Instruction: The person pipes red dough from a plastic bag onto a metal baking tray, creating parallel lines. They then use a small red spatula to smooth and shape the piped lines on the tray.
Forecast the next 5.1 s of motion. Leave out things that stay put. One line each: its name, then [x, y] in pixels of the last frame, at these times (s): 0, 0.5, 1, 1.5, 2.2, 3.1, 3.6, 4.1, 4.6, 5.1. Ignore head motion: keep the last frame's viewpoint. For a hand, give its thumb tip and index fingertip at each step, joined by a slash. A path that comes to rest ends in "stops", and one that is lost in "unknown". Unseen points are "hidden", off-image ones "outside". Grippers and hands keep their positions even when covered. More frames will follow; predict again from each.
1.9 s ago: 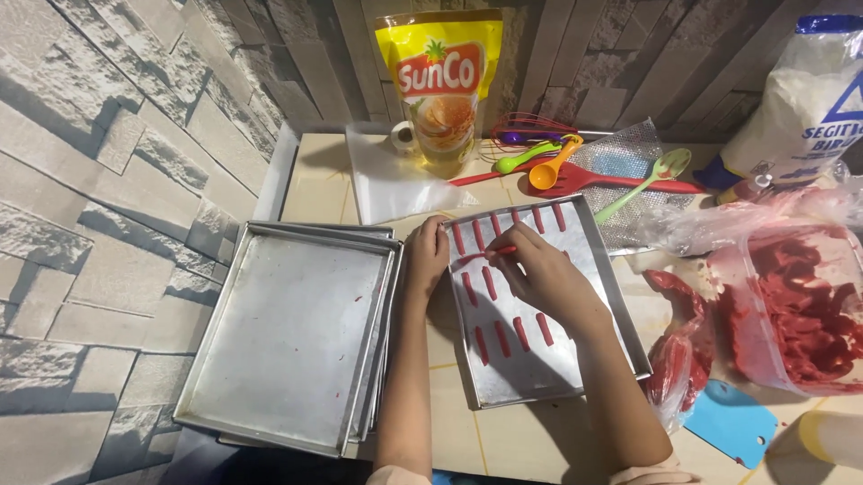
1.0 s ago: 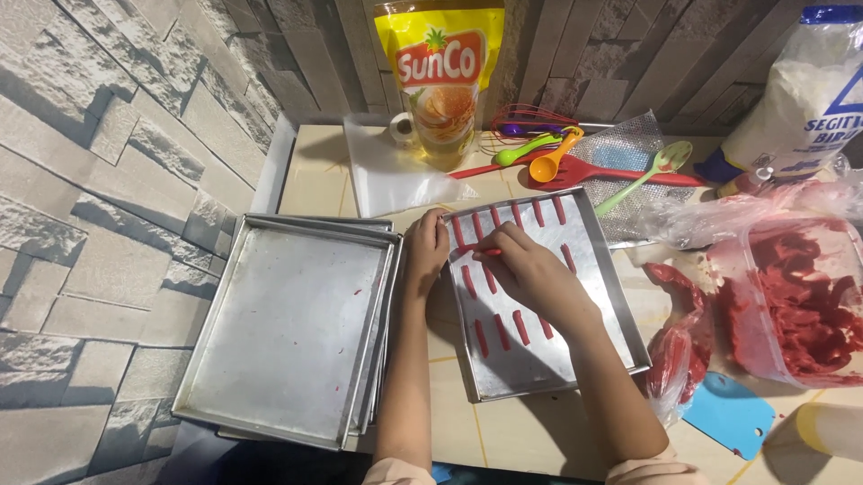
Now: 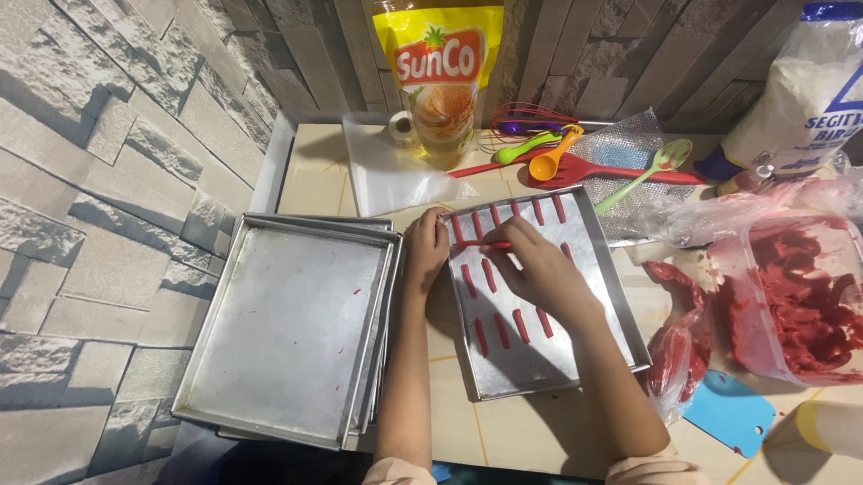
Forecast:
small red spatula: [494, 245] [505, 242] [498, 244] [503, 237] [513, 238] [515, 235] [516, 237] [528, 233] [522, 236] [538, 227]
left hand: [439, 220]/[447, 212] [441, 220]/[446, 211] [440, 220]/[446, 212] [444, 225]/[445, 213] [455, 245]/[446, 218] [451, 238]/[445, 218] stops
right hand: [488, 254]/[487, 243] [499, 247]/[497, 238] [493, 250]/[493, 240] [498, 243]/[498, 232] [511, 240]/[514, 229] [513, 240]/[518, 229] [512, 242]/[518, 234] [523, 237]/[528, 231] [518, 240]/[522, 227] [535, 233]/[542, 224]

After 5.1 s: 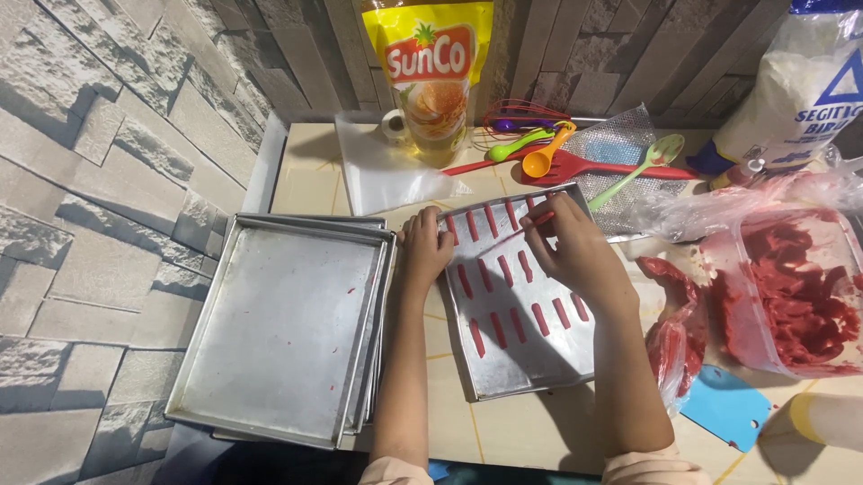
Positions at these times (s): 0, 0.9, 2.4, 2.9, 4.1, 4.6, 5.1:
small red spatula: [531, 222] [539, 220] [541, 221] [531, 226] [569, 221] [575, 215] [593, 216]
right hand: [528, 228]/[535, 219] [536, 225]/[540, 217] [549, 208]/[554, 206] [529, 223]/[541, 216] [573, 204]/[588, 202] [585, 200]/[599, 202] [600, 197]/[614, 200]

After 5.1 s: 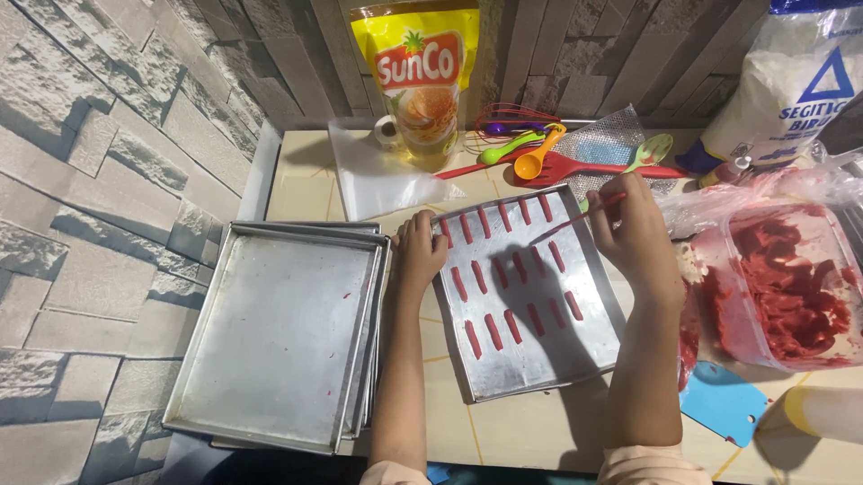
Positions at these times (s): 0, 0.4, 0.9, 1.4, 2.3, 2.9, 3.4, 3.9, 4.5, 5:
small red spatula: [583, 216] [582, 213] [529, 224] [478, 254] [488, 274] [473, 280] [481, 259] [475, 262] [477, 259] [470, 269]
right hand: [589, 197]/[603, 199] [589, 193]/[605, 196] [523, 223]/[534, 217] [474, 254]/[484, 247] [485, 267]/[489, 259] [470, 286]/[470, 273] [487, 252]/[493, 233] [475, 259]/[476, 239] [474, 259]/[475, 238] [472, 273]/[471, 252]

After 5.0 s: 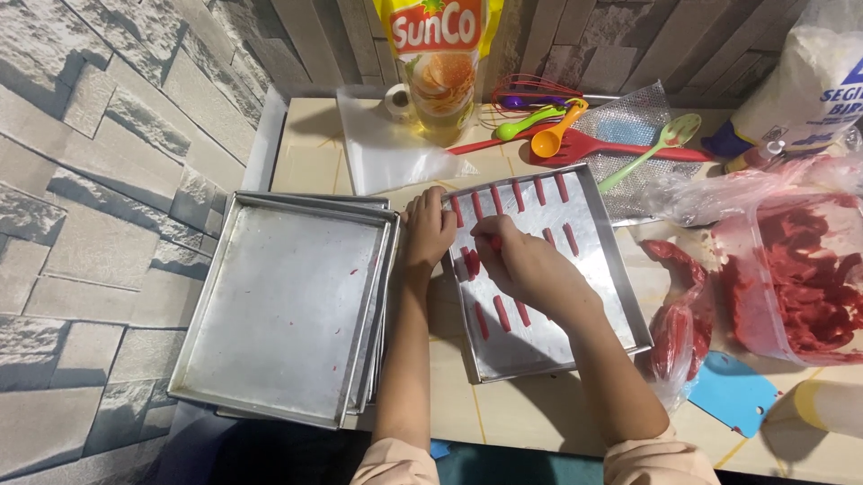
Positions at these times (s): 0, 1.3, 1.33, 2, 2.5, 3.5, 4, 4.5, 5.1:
small red spatula: [484, 251] [489, 247] [490, 247] [518, 232] [513, 238] [524, 241] [509, 243] [503, 231] [509, 231]
right hand: [486, 255]/[486, 233] [490, 242]/[491, 222] [492, 241]/[493, 220] [521, 224]/[525, 206] [515, 235]/[516, 216] [525, 230]/[526, 211] [507, 241]/[506, 221] [509, 235]/[507, 215] [512, 226]/[514, 211]

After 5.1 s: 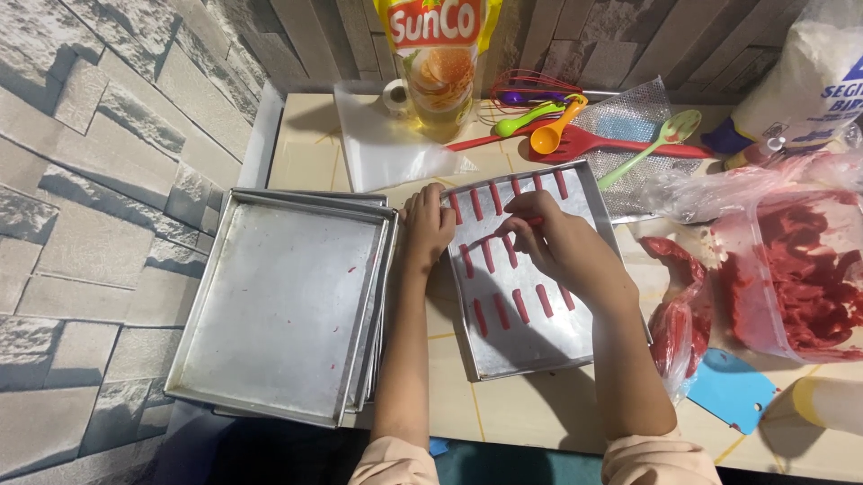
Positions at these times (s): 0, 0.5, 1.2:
small red spatula: [510, 229] [510, 234] [523, 245]

